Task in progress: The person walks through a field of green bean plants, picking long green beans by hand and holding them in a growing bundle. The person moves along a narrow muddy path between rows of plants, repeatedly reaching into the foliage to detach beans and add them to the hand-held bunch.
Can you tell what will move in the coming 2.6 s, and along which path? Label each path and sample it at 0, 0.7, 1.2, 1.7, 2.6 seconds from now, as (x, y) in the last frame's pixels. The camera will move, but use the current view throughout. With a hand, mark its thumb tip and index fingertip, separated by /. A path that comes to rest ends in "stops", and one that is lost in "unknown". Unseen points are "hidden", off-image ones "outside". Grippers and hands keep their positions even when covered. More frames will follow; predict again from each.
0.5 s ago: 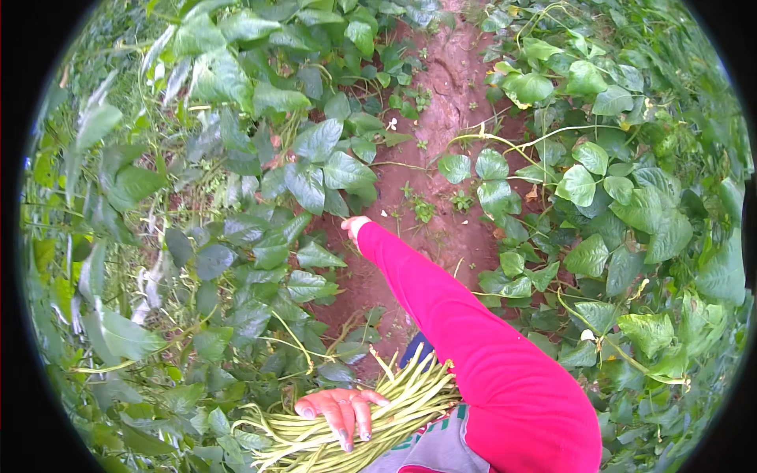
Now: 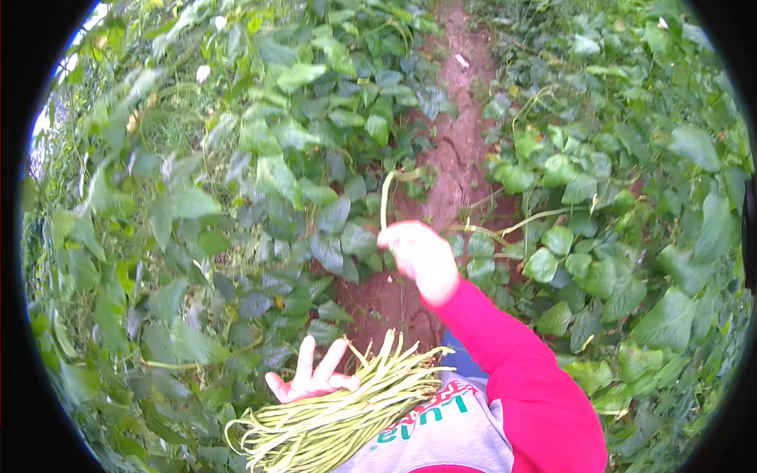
bundle of long green beans: (341, 414) (333, 305) (360, 294) (351, 262) (304, 268)
left hand: (269, 370)/(310, 337) (289, 291)/(326, 326) (289, 300)/(333, 324) (270, 273)/(316, 303) (224, 259)/(262, 298)
right hand: (393, 252)/(379, 242) (388, 179)/(383, 176) (333, 199)/(331, 197) (326, 222)/(328, 228) (327, 231)/(324, 231)

